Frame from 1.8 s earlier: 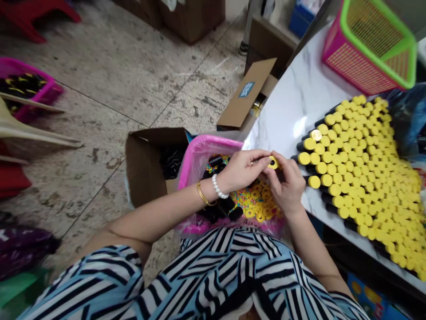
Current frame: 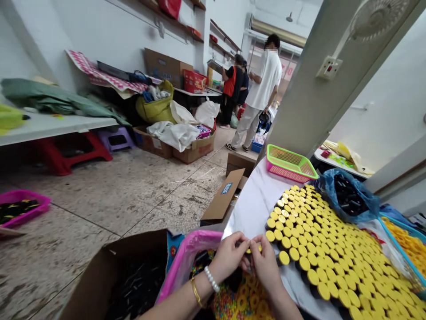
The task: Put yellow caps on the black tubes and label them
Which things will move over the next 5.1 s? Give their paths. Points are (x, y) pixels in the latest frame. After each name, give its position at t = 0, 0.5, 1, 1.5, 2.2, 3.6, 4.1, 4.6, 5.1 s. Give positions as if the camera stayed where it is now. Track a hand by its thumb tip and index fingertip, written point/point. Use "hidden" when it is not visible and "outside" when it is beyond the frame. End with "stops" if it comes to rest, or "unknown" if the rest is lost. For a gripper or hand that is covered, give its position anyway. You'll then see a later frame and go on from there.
yellow cap: (254, 249) (253, 247) (253, 252) (252, 252) (251, 252) (273, 196) hidden hidden hidden
black tube: hidden hidden hidden hidden (246, 260) (272, 200) hidden hidden hidden
cluster of yellow-capped black tubes: (333, 253) (333, 253) (333, 253) (333, 253) (333, 253) (319, 245) (317, 242) (325, 243) (328, 243)
left hand: (253, 239)/(250, 246) (255, 246)/(253, 247) (254, 244)/(252, 260) (252, 249)/(259, 244) (253, 255)/(255, 248) (281, 179)/(280, 182) (286, 191)/(284, 185) (283, 178)/(283, 180) (296, 174)/(301, 181)
right hand: (251, 239)/(253, 245) (258, 254)/(254, 249) (257, 250)/(255, 247) (253, 243)/(257, 246) (255, 253)/(258, 244) (310, 187)/(317, 180) (304, 193)/(312, 187) (298, 193)/(302, 183) (292, 190)/(298, 185)

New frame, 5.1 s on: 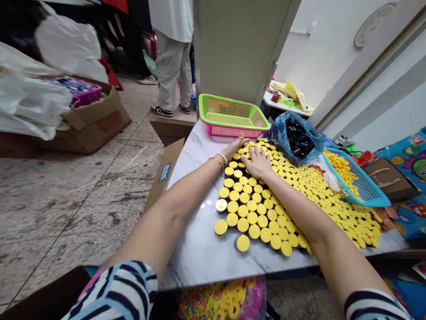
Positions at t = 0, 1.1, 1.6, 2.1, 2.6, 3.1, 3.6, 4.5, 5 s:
left hand: (245, 133)/(252, 139) (249, 134)/(248, 142) (242, 164)/(232, 164) (245, 166)/(237, 164) (241, 166)/(237, 162) (238, 162)/(235, 160) (237, 167)/(234, 158) (252, 139)/(250, 142) unknown
right hand: (243, 156)/(251, 145) (252, 144)/(260, 139) (271, 178)/(269, 176) (267, 181)/(267, 177) (269, 177)/(269, 174) (265, 182)/(263, 181) (267, 183)/(265, 181) (181, 302)/(167, 265) (193, 229)/(192, 205)

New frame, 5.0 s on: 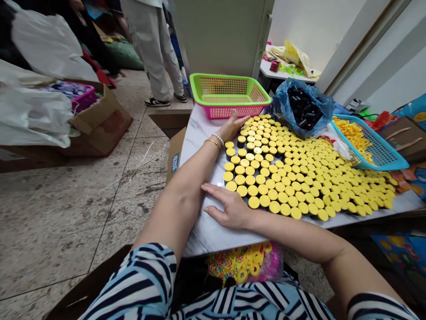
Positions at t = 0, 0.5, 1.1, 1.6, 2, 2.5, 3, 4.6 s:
cluster of yellow-capped black tubes: (296, 172) (298, 168) (300, 166) (301, 167) (305, 168) (324, 174) (330, 175) (322, 170)
right hand: (206, 207)/(201, 186) (212, 188)/(207, 177) (211, 179)/(207, 170) (215, 171)/(211, 164) (210, 178)/(207, 169) (209, 183)/(208, 180) (210, 175)/(211, 159) (214, 174)/(213, 163)

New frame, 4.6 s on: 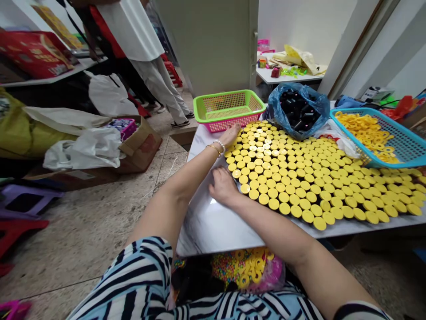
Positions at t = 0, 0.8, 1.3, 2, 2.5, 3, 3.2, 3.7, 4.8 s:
cluster of yellow-capped black tubes: (308, 176) (286, 185) stops
black tube: hidden hidden hidden (229, 303) (227, 306) (209, 247) (214, 237) (210, 242) (213, 247)
yellow cap: hidden hidden hidden hidden hidden hidden (229, 281) (209, 242) (216, 243)
left hand: (240, 123)/(242, 129) outside outside (227, 308)/(232, 298) (226, 318)/(229, 293) (209, 256)/(211, 241) (217, 242)/(216, 229) (215, 244)/(215, 234) (214, 237)/(222, 235)
right hand: (211, 185)/(211, 175) (191, 230)/(189, 219) (254, 295)/(246, 294) (252, 287)/(251, 281) (249, 290)/(248, 283) (240, 295)/(239, 293) (231, 275)/(225, 275) (205, 241)/(211, 232) (204, 241)/(210, 231)

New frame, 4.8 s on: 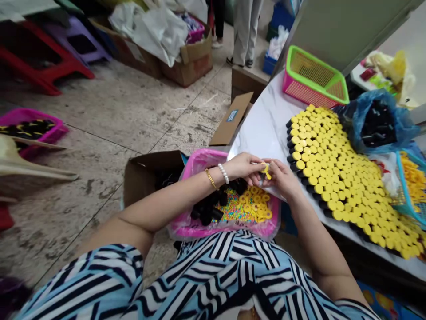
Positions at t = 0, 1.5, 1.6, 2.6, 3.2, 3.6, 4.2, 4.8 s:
black tube: (260, 172) (256, 165) (255, 166) hidden hidden (262, 158) (284, 143) (284, 143)
yellow cap: (266, 171) (264, 164) (261, 164) (266, 166) (265, 166) (269, 155) (288, 139) (288, 139)
left hand: (270, 166)/(268, 169) (264, 169)/(266, 161) (263, 169)/(266, 161) (262, 170)/(260, 166) (261, 169)/(263, 166) (273, 163)/(271, 155) (279, 160)/(280, 149) (241, 191)/(243, 186)
right hand: (266, 162)/(262, 161) (270, 168)/(271, 169) (264, 164)/(269, 165) (264, 167)/(267, 161) (260, 167)/(265, 165) (275, 198)/(272, 194) (261, 214)/(259, 213) (262, 210)/(262, 211)

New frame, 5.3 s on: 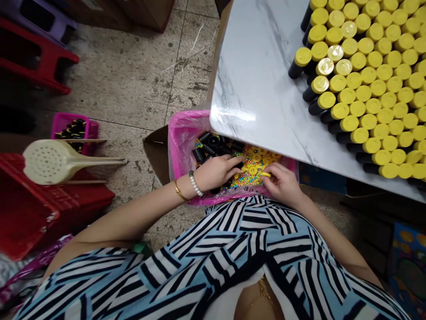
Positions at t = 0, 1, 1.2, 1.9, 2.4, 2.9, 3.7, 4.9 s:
black tube: (236, 164) (248, 180) (247, 175) (244, 174) (254, 138) (258, 138) (258, 138) (262, 127)
yellow cap: (265, 175) (267, 174) (274, 174) (270, 178) (285, 152) (285, 119) (283, 115) (270, 123)
left hand: (239, 169)/(245, 156) (246, 180)/(256, 179) (242, 177)/(255, 173) (240, 175)/(250, 168) (253, 144)/(260, 133) (248, 135)/(261, 128) (251, 132)/(265, 127) (262, 134)/(261, 124)
right hand: (263, 175)/(262, 176) (269, 176)/(264, 175) (274, 176)/(268, 175) (272, 182)/(266, 176) (284, 155)/(283, 136) (282, 122)/(284, 121) (285, 113)/(281, 115) (271, 116)/(265, 112)

